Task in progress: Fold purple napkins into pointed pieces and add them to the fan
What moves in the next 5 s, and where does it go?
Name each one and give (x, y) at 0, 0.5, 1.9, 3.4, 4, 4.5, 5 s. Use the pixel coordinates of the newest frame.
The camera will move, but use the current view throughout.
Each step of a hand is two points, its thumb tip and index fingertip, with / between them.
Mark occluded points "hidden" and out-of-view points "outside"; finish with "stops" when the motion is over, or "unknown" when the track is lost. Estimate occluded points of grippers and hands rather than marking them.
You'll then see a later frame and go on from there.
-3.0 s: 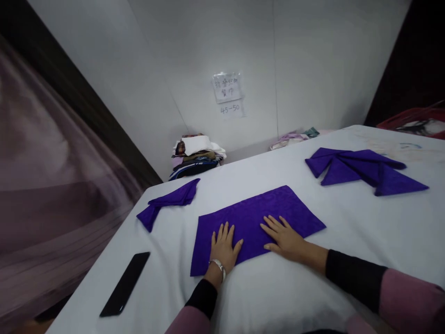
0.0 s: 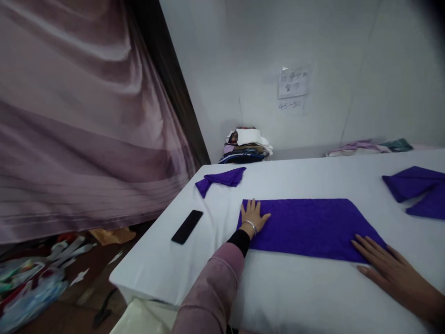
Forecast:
left hand: (270, 214)/(259, 203) (266, 213)/(256, 203) (316, 231)/(302, 213) (286, 232)/(275, 218) (283, 228)/(272, 215) (287, 212)/(281, 203) (286, 211)/(278, 201)
right hand: (360, 273)/(352, 242) (268, 223)/(268, 207) (327, 248)/(322, 226) (295, 238)/(292, 218) (378, 237)/(378, 221) (288, 218)/(286, 206) (331, 208)/(333, 199)

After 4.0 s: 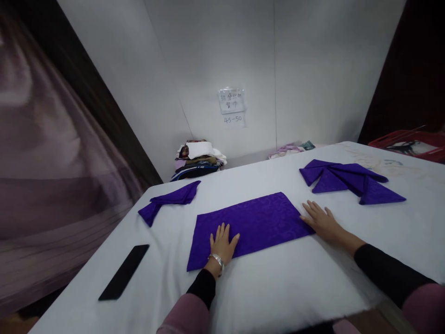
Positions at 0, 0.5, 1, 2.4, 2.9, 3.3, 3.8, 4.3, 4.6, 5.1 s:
purple cloth napkin: (249, 227) (249, 227) (249, 227) (249, 227) (249, 227) (255, 227) (270, 217) (279, 215) stops
left hand: (237, 234)/(228, 225) (240, 217)/(236, 210) (239, 217)/(233, 209) (228, 239)/(221, 230) (200, 248)/(192, 239) (200, 246)/(197, 242) (261, 200)/(257, 191) (269, 215)/(270, 213) (263, 228)/(259, 220) (264, 230)/(259, 221)
right hand: (302, 217)/(301, 205) (240, 223)/(239, 212) (273, 204)/(274, 195) (254, 244)/(250, 226) (254, 242)/(250, 226) (251, 245)/(247, 229) (272, 201)/(261, 203) (291, 207)/(283, 210) (290, 210)/(282, 199) (294, 209)/(292, 200)

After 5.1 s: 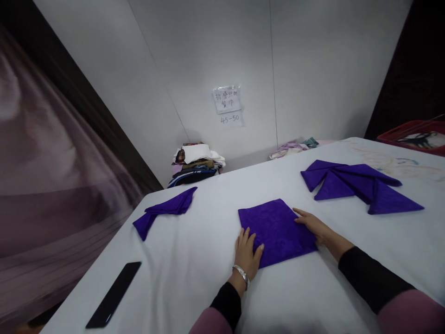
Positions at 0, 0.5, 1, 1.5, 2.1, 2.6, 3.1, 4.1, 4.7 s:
left hand: (261, 246)/(256, 234) (260, 242)/(255, 232) (252, 222)/(246, 214) (268, 254)/(266, 242) (255, 263)/(258, 265) (254, 265)/(257, 268) (256, 263)/(258, 265) (277, 262)/(270, 241) (277, 262)/(270, 240)
right hand: (294, 221)/(292, 209) (305, 236)/(305, 217) (308, 242)/(307, 223) (318, 237)/(318, 224) (314, 239)/(309, 224) (311, 241)/(304, 228) (294, 275)/(285, 247) (242, 242)/(235, 230) (236, 224)/(232, 212)

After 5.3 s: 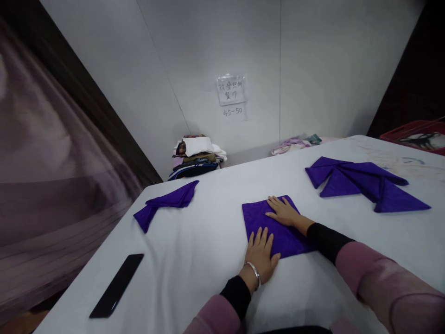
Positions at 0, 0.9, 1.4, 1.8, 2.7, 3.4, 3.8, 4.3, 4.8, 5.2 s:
left hand: (280, 255)/(273, 235) (263, 212)/(253, 204) (258, 213)/(252, 204) (257, 235)/(252, 221) (275, 235)/(267, 219) (264, 244)/(252, 228) (270, 249)/(259, 231) stops
right hand: (265, 215)/(265, 201) (280, 206)/(282, 195) (263, 234)/(263, 215) (262, 233)/(257, 219) (299, 229)/(296, 214) (304, 232)/(295, 227) (302, 230)/(296, 217) (281, 222)/(280, 210) (283, 215)/(286, 204) (275, 219)/(276, 206)

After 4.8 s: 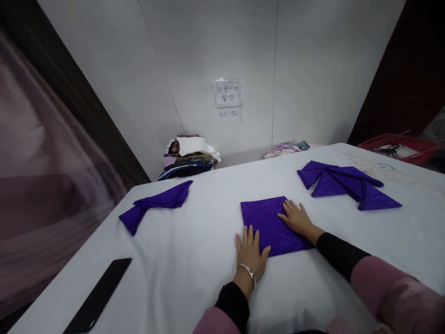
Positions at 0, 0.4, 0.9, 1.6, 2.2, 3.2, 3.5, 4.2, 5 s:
purple cloth napkin: (273, 225) (273, 225) (273, 225) (273, 225) (278, 228) (273, 243) stops
left hand: (268, 247)/(258, 231) (270, 248)/(259, 231) (271, 249)/(260, 231) (271, 249)/(260, 232) (264, 246)/(257, 229) (244, 241)/(238, 229) (244, 240)/(238, 229) (253, 227)/(247, 218) (237, 236)/(227, 231)
right hand: (279, 214)/(281, 204) (271, 218)/(272, 206) (246, 238)/(238, 226) (242, 207)/(240, 199) (279, 203)/(278, 202) (240, 242)/(236, 226) (248, 231)/(244, 217) (263, 213)/(262, 203) (263, 213)/(262, 203)

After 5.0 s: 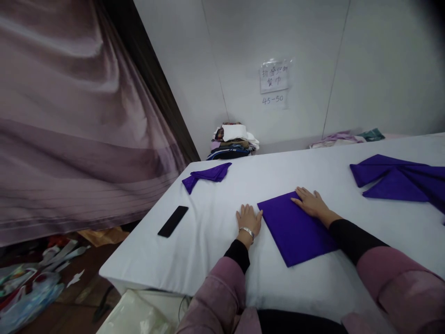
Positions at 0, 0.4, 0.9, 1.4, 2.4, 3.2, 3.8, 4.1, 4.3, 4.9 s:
purple cloth napkin: (296, 227) (296, 227) (296, 227) (296, 227) (303, 224) (302, 222) (298, 219) (295, 221) (296, 220) (288, 216)
left hand: (262, 210)/(255, 206) (274, 195)/(273, 199) (259, 202)/(259, 205) (260, 204)/(263, 202) (262, 208)/(265, 205) (271, 209)/(271, 203) (279, 213)/(277, 204) (304, 242)/(300, 230) (313, 259)/(309, 248) (274, 233)/(277, 236)

